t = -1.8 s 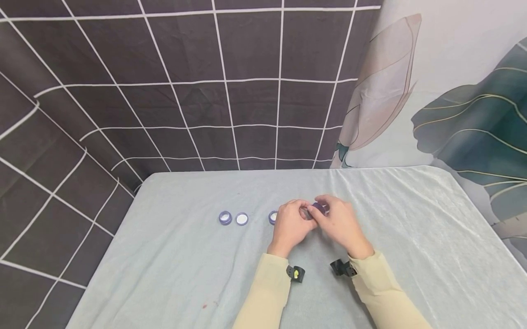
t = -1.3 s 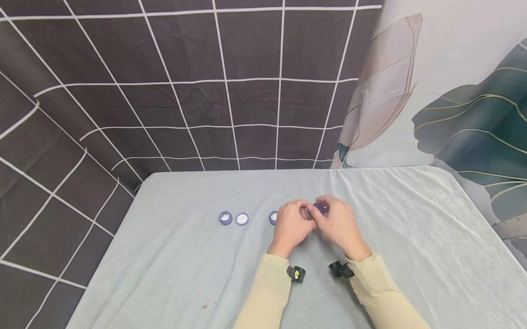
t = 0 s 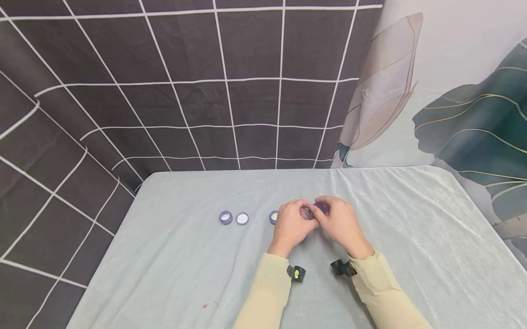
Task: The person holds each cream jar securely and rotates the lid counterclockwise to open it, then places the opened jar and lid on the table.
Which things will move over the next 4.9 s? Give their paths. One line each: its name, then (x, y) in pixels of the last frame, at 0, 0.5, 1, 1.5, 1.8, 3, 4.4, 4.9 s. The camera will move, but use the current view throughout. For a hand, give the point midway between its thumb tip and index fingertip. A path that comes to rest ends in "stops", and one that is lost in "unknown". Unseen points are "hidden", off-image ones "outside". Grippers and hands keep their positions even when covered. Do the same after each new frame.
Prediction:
right hand: (318, 205) (318, 205) (319, 206) (319, 206) (319, 206) (322, 201) (331, 200) (331, 204)

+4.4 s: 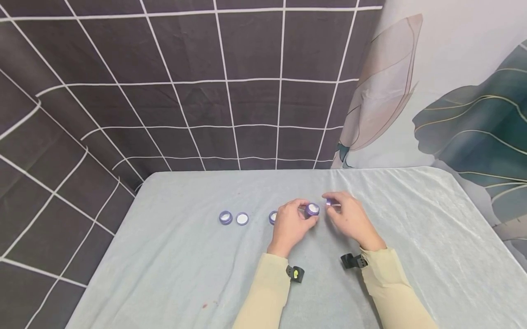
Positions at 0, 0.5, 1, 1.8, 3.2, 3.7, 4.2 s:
purple jar lid with white liner: (331, 203) (330, 206) (326, 212) (325, 215) stops
left hand: (317, 211) (316, 213) (315, 215) (314, 216) (313, 217) (312, 215) (303, 200)
right hand: (331, 201) (330, 204) (328, 210) (327, 213) (328, 217) (327, 217) (325, 214)

